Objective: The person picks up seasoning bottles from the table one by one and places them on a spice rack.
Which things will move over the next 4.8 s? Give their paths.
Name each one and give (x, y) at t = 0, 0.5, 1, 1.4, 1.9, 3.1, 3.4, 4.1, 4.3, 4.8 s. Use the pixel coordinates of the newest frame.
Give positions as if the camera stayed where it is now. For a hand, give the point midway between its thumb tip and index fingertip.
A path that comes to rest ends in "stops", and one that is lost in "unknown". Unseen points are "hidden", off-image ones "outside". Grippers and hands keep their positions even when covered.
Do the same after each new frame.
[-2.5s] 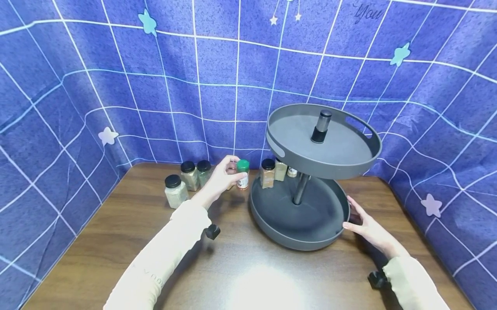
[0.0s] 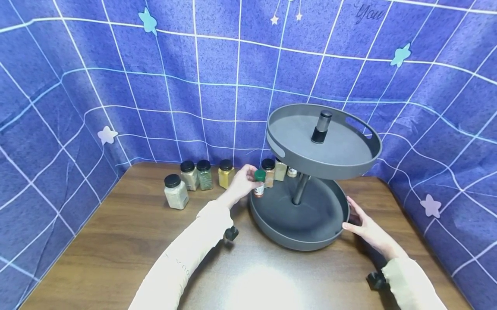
left hand: (255, 178) (255, 178) (256, 174) (255, 169) (251, 163) (210, 157) (195, 159) (170, 168) (166, 171) (163, 178)

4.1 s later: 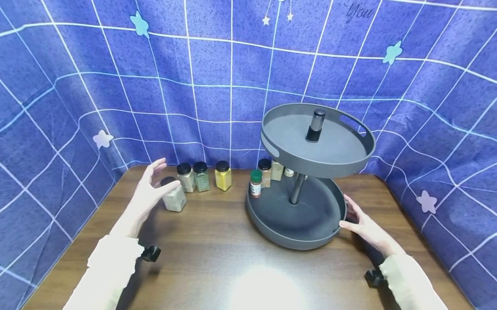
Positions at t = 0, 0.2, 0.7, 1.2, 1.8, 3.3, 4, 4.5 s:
black-lidded jar of white powder: (173, 195) (173, 195) (173, 195) (173, 195) (174, 194) (175, 194) (179, 187) (185, 180)
left hand: (165, 170) (162, 173) (160, 181) (164, 183) (167, 188) (167, 186) (173, 179) (179, 172)

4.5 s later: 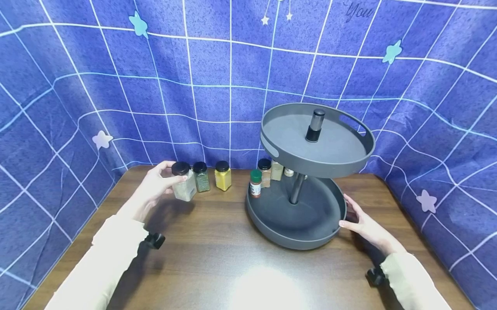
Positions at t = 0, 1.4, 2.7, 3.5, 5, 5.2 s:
black-lidded jar of white powder: (184, 182) (227, 169) (258, 181) (262, 192) (260, 198) (260, 198)
left hand: (178, 173) (223, 159) (256, 172) (260, 184) (257, 191) (257, 191)

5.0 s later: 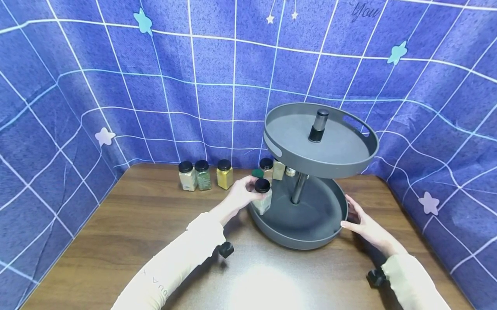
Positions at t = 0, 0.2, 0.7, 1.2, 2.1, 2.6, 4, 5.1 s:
left hand: (259, 191) (259, 191) (257, 189) (252, 182) (231, 162) (208, 152) (181, 160) (183, 170)

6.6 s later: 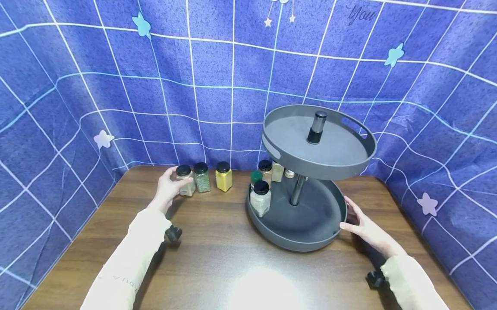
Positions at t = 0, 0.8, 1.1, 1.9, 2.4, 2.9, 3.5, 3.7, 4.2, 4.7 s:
black-lidded jar of beige powder: (186, 181) (186, 176) (189, 174) (205, 171) (217, 172) (235, 177) (252, 187) (258, 190) (267, 197) (272, 205)
left hand: (182, 174) (183, 169) (186, 166) (202, 162) (216, 164) (234, 170) (251, 179) (257, 182) (266, 191) (272, 199)

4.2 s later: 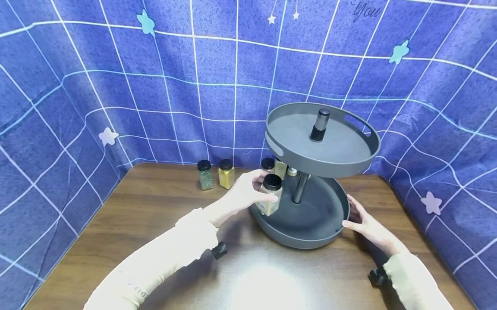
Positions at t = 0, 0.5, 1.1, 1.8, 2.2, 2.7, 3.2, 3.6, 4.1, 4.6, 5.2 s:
black-lidded jar of beige powder: (269, 195) (274, 202) (276, 208) stops
left hand: (269, 188) (274, 196) (274, 205) (274, 210) (274, 211) (267, 209) (251, 206) (246, 208) (248, 210) (252, 214) (256, 221)

